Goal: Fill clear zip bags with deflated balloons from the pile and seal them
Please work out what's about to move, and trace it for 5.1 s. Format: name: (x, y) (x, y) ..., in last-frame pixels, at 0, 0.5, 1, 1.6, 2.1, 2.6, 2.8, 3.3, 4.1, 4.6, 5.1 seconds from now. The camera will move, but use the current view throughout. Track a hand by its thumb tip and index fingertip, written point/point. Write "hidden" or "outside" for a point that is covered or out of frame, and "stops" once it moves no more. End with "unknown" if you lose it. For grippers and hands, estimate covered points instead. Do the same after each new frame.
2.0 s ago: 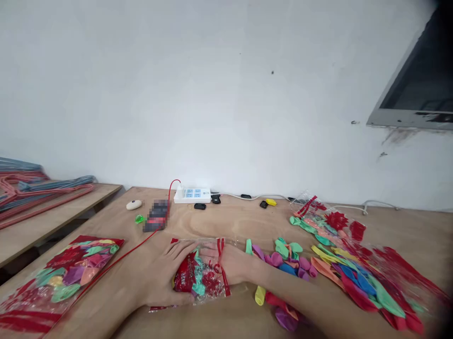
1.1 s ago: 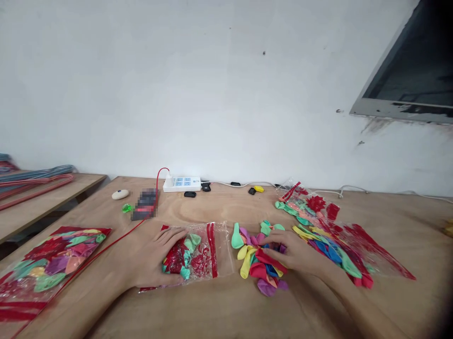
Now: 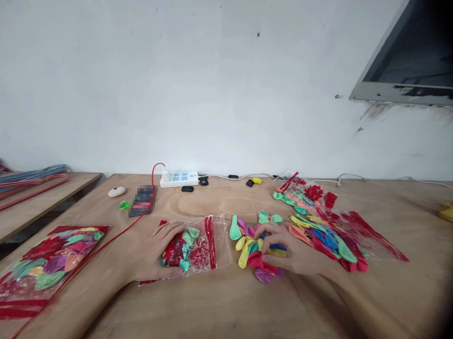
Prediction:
pinkish-red balloon: (255, 252) (256, 239) (256, 230) (208, 226) (198, 228) (190, 229) stops
light green balloon: (264, 218) (264, 218) (264, 218) (264, 218) (264, 218) (264, 218) (264, 218) (264, 218) (277, 215) (266, 216) hidden
right hand: (260, 257)/(262, 258) (255, 257)/(254, 260) (262, 229)/(258, 227) (215, 243)/(206, 240) unknown

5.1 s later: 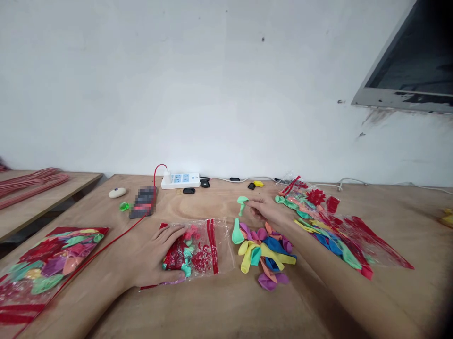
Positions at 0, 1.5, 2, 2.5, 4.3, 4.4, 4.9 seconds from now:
light green balloon: hidden (236, 234) (234, 230) (219, 243) (189, 239) (189, 238) (192, 241)
mint green balloon: (237, 233) (235, 236) (234, 233) (219, 247) hidden hidden (189, 252)

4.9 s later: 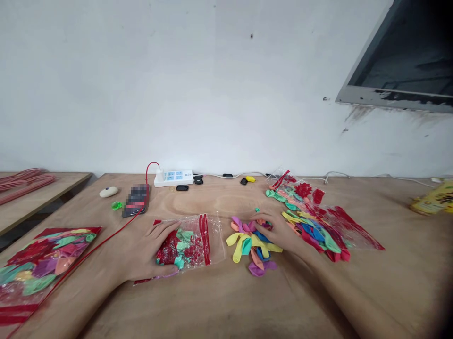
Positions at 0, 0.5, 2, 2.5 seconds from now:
right hand: (254, 223)/(249, 222) (257, 217)/(252, 216) (276, 224)/(267, 214) (275, 228)/(267, 217)

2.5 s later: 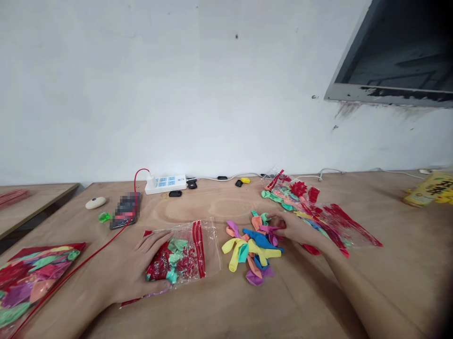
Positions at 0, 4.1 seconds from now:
left hand: (168, 281)/(173, 234) (162, 242)/(162, 209)
right hand: (272, 231)/(264, 220) (265, 214)/(257, 202)

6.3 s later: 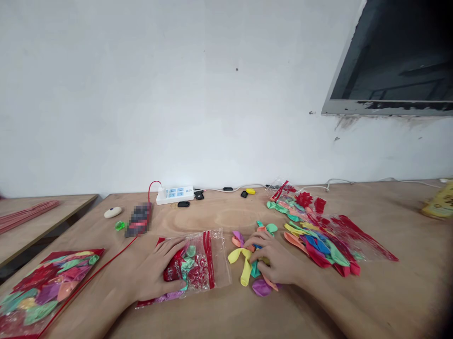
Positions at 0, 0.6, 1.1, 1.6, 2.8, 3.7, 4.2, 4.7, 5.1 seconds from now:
yellow balloons: (242, 263) (235, 259) (213, 253) hidden (191, 246) stops
purple balloon: (238, 235) (238, 235) (238, 235) (238, 235) (238, 235) hidden hidden (247, 222) (245, 224)
right hand: (263, 263)/(252, 268) (259, 266)/(234, 256) (223, 266)/(212, 255) (186, 275)/(174, 265) (244, 232)/(242, 237) (248, 222)/(245, 229) (234, 242)/(228, 236) (231, 253)/(225, 244) (231, 232)/(237, 234)

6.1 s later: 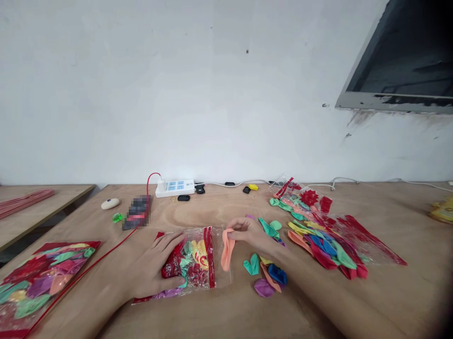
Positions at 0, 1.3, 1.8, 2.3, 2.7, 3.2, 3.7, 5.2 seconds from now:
peach balloons: (227, 249) (222, 253) (213, 250) (203, 247) (196, 245) stops
blue balloon: (268, 246) (268, 246) (268, 246) (268, 246) (268, 246) (274, 232) (265, 234) (263, 228)
right hand: (225, 235)/(227, 234) (231, 259)/(214, 249) unknown

